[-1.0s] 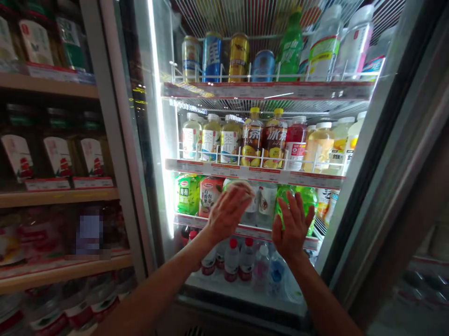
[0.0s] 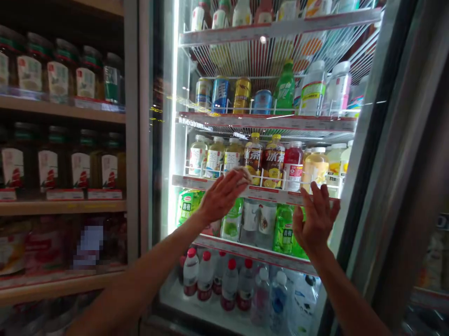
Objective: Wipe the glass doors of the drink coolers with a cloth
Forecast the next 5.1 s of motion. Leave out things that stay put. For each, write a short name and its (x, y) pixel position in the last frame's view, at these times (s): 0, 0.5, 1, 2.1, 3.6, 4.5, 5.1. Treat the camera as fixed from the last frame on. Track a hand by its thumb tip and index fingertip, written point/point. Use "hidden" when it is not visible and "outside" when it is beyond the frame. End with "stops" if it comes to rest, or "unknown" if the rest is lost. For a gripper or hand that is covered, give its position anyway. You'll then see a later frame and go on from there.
small off-white cloth: (241, 176) (249, 170) (233, 147) (296, 175) (337, 133) hidden hidden
left hand: (228, 188)/(238, 175) (241, 188)/(250, 174) (241, 174)/(249, 155) (283, 195)/(299, 176) (214, 171)/(201, 150) (161, 182)/(153, 166) (148, 191)/(141, 175)
right hand: (297, 207)/(300, 188) (298, 210)/(303, 191) (301, 210)/(314, 192) (302, 211)/(311, 192) (310, 147)/(327, 121) (186, 138)/(178, 117) (166, 184)/(155, 176)

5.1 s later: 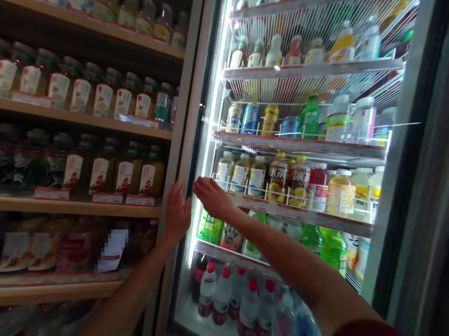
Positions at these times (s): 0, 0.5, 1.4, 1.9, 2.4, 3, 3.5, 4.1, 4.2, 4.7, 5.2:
small off-white cloth: hidden (241, 205) (334, 190) (388, 208) (341, 231) (304, 273) (300, 240) (248, 224) (289, 239) (261, 235) (252, 227)
left hand: (189, 201)/(184, 186) (224, 208)/(221, 191) (272, 220)/(274, 203) (282, 230)/(285, 211) (281, 259)/(288, 242) (273, 274)/(281, 258) (307, 281)/(311, 259) (259, 239)/(257, 223) (284, 257)/(291, 242) (257, 248)/(260, 234) (251, 241)/(255, 228)
right hand: (206, 196)/(196, 187) (245, 212)/(232, 200) (318, 219)/(314, 201) (373, 233)/(387, 214) (334, 259)/(329, 240) (314, 286)/(298, 270) (300, 273)/(308, 251) (325, 254)/(339, 238) (325, 254)/(335, 237) (327, 257)/(335, 240) (327, 258)/(333, 240)

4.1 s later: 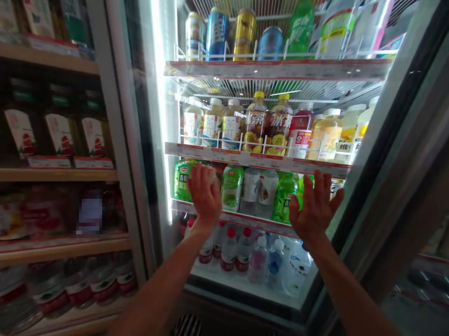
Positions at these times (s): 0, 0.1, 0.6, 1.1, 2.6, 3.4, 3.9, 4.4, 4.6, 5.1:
small off-white cloth: (208, 173) (254, 185) (224, 184) (215, 177) (267, 190) (216, 172) (198, 174) (175, 194) (220, 201) (223, 217)
left hand: (222, 189)/(217, 171) (249, 203)/(255, 187) (221, 198)/(222, 182) (215, 192)/(216, 177) (258, 205)/(268, 189) (229, 188)/(225, 169) (214, 188)/(207, 170) (191, 204)/(180, 189) (217, 213)/(220, 200) (216, 227)/(223, 216)
right hand: (292, 197)/(307, 177) (292, 197)/(303, 177) (294, 199)/(303, 180) (294, 200)/(302, 181) (294, 202)/(303, 183) (295, 203)/(300, 184) (293, 207)/(299, 188) (267, 219)/(273, 200) (249, 224)/(248, 206) (249, 225)/(248, 208)

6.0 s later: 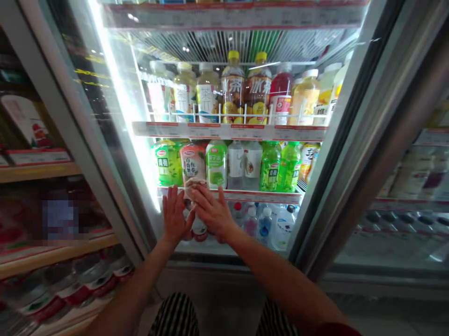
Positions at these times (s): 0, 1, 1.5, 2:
small off-white cloth: (194, 187) (242, 190) (253, 185) (242, 191)
left hand: (195, 210)/(184, 193) (214, 206)/(207, 190) (212, 208)/(207, 190) (207, 211)/(205, 192)
right hand: (200, 210)/(195, 204) (249, 212)/(243, 198) (258, 207)/(254, 190) (247, 209)/(238, 195)

